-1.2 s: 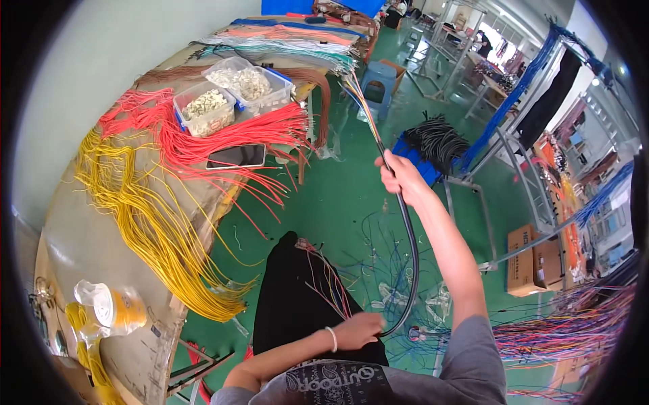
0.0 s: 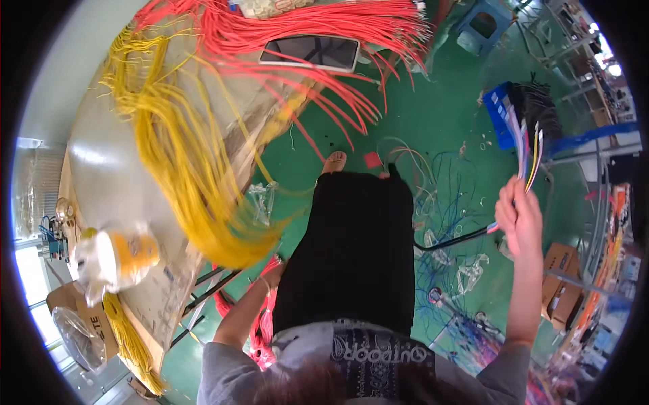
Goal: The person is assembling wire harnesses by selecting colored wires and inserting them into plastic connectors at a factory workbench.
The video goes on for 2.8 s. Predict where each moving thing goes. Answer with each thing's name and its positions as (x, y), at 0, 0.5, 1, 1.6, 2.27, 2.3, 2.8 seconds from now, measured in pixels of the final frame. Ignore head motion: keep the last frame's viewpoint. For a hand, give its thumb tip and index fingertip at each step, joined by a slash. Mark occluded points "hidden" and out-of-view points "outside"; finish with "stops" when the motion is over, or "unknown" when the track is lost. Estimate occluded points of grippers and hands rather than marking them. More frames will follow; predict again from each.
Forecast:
black cable with multicolored wire ends: (472, 235) (465, 168) (510, 151) (494, 244) (468, 137) (474, 136) (465, 128)
left hand: (283, 265)/(287, 263) (314, 245)/(317, 243) (290, 279)/(289, 271) (357, 277)/(371, 234) (389, 155)/(384, 100) (377, 113)/(374, 75) outside
right hand: (517, 175)/(509, 194) (504, 140)/(500, 156) (506, 162)/(480, 157) (496, 261)/(450, 268) (463, 148)/(442, 167) (469, 146)/(447, 164) (464, 133)/(446, 149)

